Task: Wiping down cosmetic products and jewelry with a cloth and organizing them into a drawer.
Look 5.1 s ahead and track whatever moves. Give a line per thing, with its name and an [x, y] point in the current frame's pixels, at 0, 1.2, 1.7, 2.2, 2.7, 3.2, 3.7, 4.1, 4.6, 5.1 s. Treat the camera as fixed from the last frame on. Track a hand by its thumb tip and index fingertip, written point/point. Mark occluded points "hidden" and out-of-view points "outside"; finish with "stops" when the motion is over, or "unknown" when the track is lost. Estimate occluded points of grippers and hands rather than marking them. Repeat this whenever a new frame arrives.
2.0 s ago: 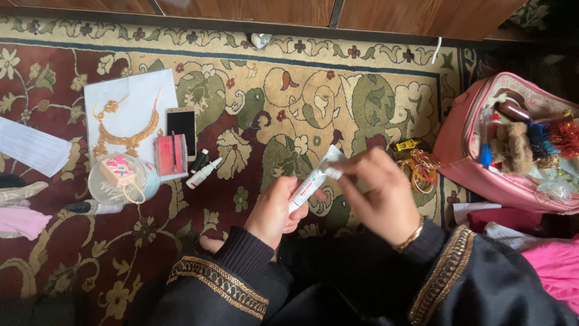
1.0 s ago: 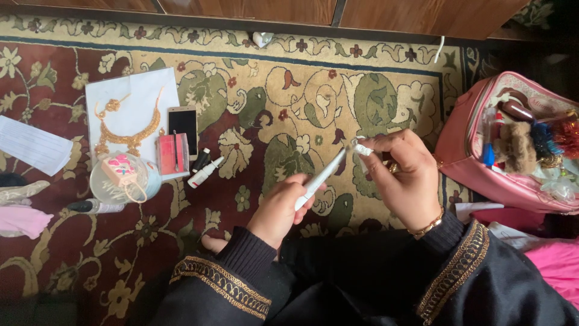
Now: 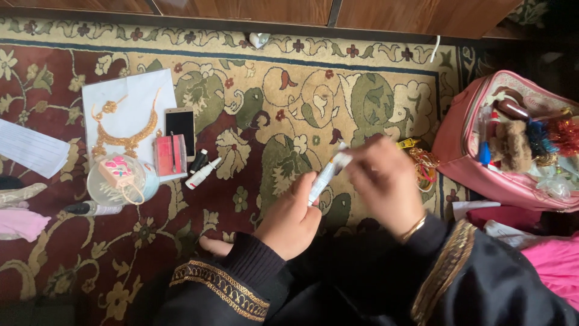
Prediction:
white cosmetic tube: [326, 175] [209, 158] [208, 166] [206, 176] stops
small white wiping cloth: [342, 160] [380, 144] [360, 155] [338, 167] [314, 181] [289, 210] [334, 151] [312, 193] [312, 178] [320, 180]
small yellow bottle: [406, 143] [406, 143] [406, 143] [390, 132] [299, 163] [291, 189] [308, 202] [308, 206] [296, 190] [295, 180]
left hand: [309, 208]/[316, 178] [196, 165]/[187, 154] [250, 144]/[243, 128] [283, 150]/[283, 142] [294, 141]/[311, 133] [259, 170]/[302, 178] [284, 183]/[315, 186] [291, 176]/[303, 166] [274, 156]/[294, 163] [277, 150]/[297, 162]
right hand: [349, 160]/[344, 157] [381, 149]/[377, 136] [414, 149]/[406, 141] [380, 155]/[374, 145] [318, 185]/[300, 180] [298, 210]/[292, 208] [341, 155]/[337, 153] [313, 194]/[309, 195] [317, 173]/[306, 172] [324, 178]/[308, 174]

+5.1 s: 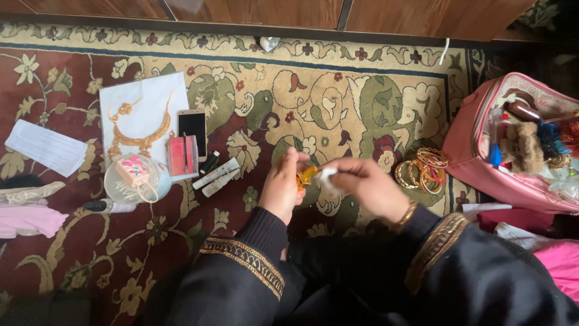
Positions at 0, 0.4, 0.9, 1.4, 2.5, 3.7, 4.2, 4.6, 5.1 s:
small white wiping cloth: [328, 177] [328, 160] [308, 183] [325, 169] [425, 153] hidden hidden hidden hidden
small yellow bottle: [306, 176] [311, 173] [215, 138] hidden [188, 180] stops
bunch of gold bangles: [413, 172] [413, 172] [413, 172] [413, 172] [413, 172] [413, 172] [382, 172] [381, 170] [378, 164]
left hand: [287, 148]/[306, 160] [298, 153]/[315, 177] [223, 138]/[226, 137] [182, 174]/[184, 178] [295, 146]/[291, 142] stops
right hand: [333, 176]/[317, 172] [337, 161]/[326, 160] [316, 185]/[308, 181] [331, 175]/[326, 167] [427, 161]/[429, 160] [399, 185]/[425, 173] [400, 182]/[408, 182] [389, 188]/[404, 180] [376, 183]/[394, 181]

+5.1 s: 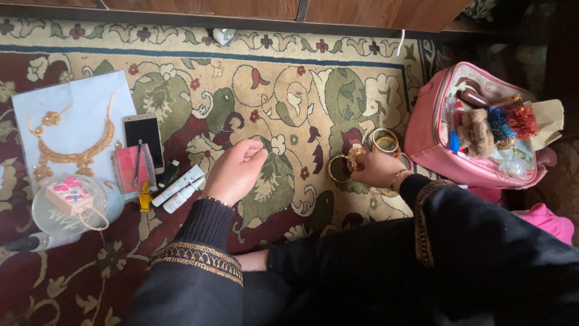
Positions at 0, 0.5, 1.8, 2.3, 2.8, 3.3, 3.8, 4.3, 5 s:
small white wiping cloth: hidden hidden hidden [347, 194] [318, 236] [315, 223] hidden hidden [318, 166]
bunch of gold bangles: [351, 163] [338, 166] [339, 168] [336, 226] outside [335, 216] [300, 188] [294, 186] [329, 207]
left hand: [267, 153]/[263, 148] [268, 153]/[264, 147] [280, 161]/[282, 157] [301, 173]/[307, 178] [311, 198]/[301, 186] [297, 177]/[294, 174] [253, 164]/[285, 154] [248, 162]/[281, 145] [303, 191]/[297, 172]
right hand: [348, 179]/[364, 175] [346, 171]/[345, 166] [344, 184]/[345, 179] [322, 186]/[325, 189] [294, 218]/[302, 220] [292, 203]/[296, 198] [294, 200]/[287, 191] [307, 184]/[307, 183] [331, 171]/[322, 158]

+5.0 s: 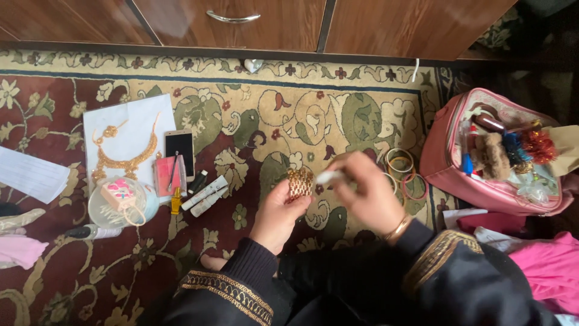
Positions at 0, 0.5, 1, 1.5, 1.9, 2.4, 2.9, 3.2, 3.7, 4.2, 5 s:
small white wiping cloth: [326, 177] [319, 178] [313, 191] [313, 192] [320, 181] [325, 180] [323, 183] [331, 183] [320, 188] hidden hidden
bunch of gold bangles: [300, 183] [305, 190] [308, 194] [309, 197] [312, 196] [315, 192] [321, 203] [310, 197] [272, 183] [273, 170] [223, 160]
left hand: [311, 199]/[308, 183] [311, 208]/[312, 194] [311, 213]/[312, 204] [313, 212]/[313, 205] [312, 209]/[315, 200] [305, 199]/[309, 205] [310, 197]/[314, 209] [288, 189]/[294, 200] [281, 188]/[281, 178] [280, 184]/[276, 174] [229, 176]/[232, 170]
right hand: [338, 183]/[330, 171] [329, 178]/[322, 174] [321, 189]/[311, 187] [321, 190]/[312, 188] [329, 181]/[320, 178] [330, 178]/[323, 175] [326, 180]/[320, 177] [328, 181]/[321, 177] [321, 190]/[314, 187] [311, 206]/[307, 206] [306, 206]/[303, 204]

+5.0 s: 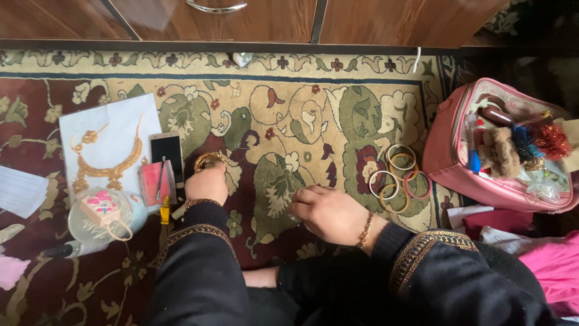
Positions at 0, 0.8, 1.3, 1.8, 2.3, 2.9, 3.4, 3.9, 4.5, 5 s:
small white wiping cloth: hidden hidden hidden hidden hidden hidden [381, 221] [379, 203] [376, 196] [367, 203]
bunch of colored bangles: [399, 177] [399, 177] [396, 179] [392, 184] [388, 194] [369, 184] [339, 202] [342, 181] [344, 171] [340, 175]
left hand: [218, 181]/[220, 174] [223, 180]/[216, 175] [261, 176]/[252, 167] [266, 174]/[258, 168] [268, 177]/[259, 171] [293, 189]/[296, 184] [319, 226]/[320, 199] [298, 203]/[308, 208] [274, 179]/[288, 184] [296, 194]/[304, 193]
right hand: [300, 215]/[297, 213] [328, 214]/[337, 213] [411, 190]/[405, 172] [402, 172]/[407, 169] [394, 190]/[387, 186] [370, 193]/[365, 183] [352, 190]/[349, 197] [359, 170]/[349, 168] [362, 161]/[353, 159] [357, 164]/[349, 165]

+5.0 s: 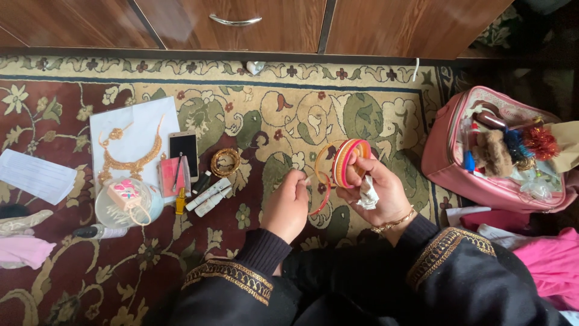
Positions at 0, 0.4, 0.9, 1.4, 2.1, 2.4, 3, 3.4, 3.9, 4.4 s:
small white wiping cloth: [367, 194] [360, 196] [356, 195] [352, 196] [349, 198] [348, 205] [343, 210] [340, 225] [338, 202] [335, 178]
bunch of colored bangles: [343, 166] [337, 167] [334, 166] [331, 165] [330, 167] [322, 176] [315, 184] [320, 186] [315, 185] [313, 185]
left hand: [303, 183]/[310, 184] [307, 188]/[314, 179] [313, 186]/[320, 183] [326, 199]/[314, 182] [301, 184]/[300, 179] [296, 180]/[298, 166] [319, 188]/[308, 166] [316, 190]/[314, 167] [324, 196]/[323, 169] [323, 201]/[317, 165]
right hand: [358, 158]/[351, 159] [348, 163]/[342, 162] [345, 160]/[338, 158] [345, 161]/[338, 161] [343, 161]/[336, 162] [338, 164]/[323, 169] [325, 164]/[313, 166] [309, 213]/[309, 162] [311, 213]/[309, 162] [333, 182]/[332, 170]

